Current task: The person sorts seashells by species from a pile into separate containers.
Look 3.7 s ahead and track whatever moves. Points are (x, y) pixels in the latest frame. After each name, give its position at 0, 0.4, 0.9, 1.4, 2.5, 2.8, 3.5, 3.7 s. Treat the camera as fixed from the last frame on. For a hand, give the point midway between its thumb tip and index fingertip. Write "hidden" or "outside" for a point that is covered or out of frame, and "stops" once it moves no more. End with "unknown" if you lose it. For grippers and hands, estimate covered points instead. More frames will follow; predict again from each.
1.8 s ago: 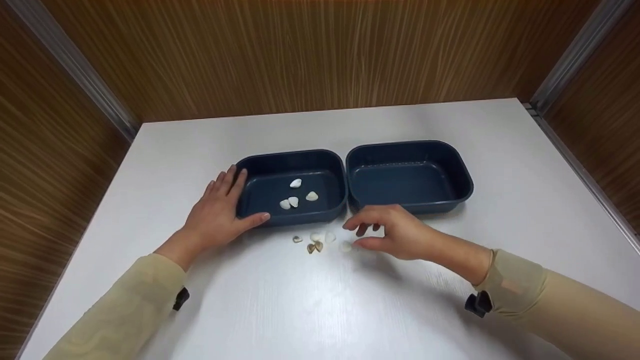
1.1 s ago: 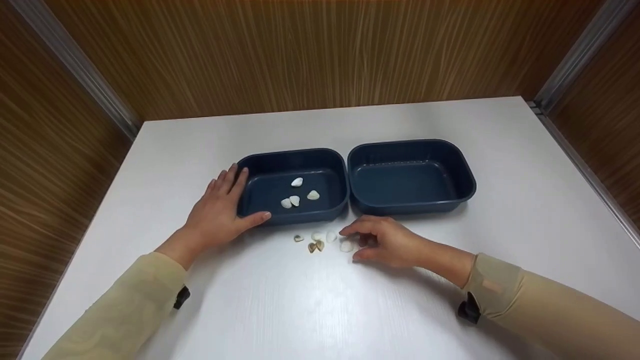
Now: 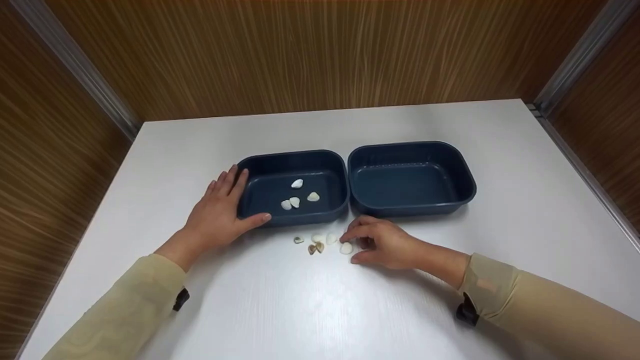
white clam shell: (346, 248) (346, 248) (347, 251) (347, 251) (348, 252) (351, 254) (324, 212) (310, 198)
right hand: (352, 250) (352, 249) (353, 250) (354, 251) (356, 250) (358, 251) (331, 212) (319, 201)

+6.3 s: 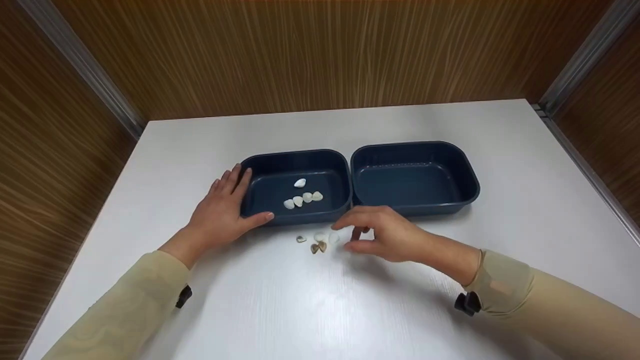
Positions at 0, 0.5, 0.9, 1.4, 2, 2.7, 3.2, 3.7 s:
white clam shell: (334, 237) (334, 237) (334, 237) (336, 245) (339, 251) (341, 252) (341, 257) (337, 229)

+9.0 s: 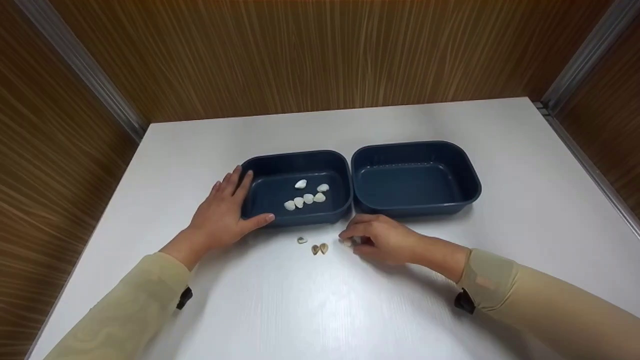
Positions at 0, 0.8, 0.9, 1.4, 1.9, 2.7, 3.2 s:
white clam shell: (347, 242) (350, 245) (351, 246) (352, 249) (353, 250) (340, 224) (318, 180)
right hand: (353, 241) (355, 243) (356, 243) (357, 247) (357, 248) (344, 223) (323, 180)

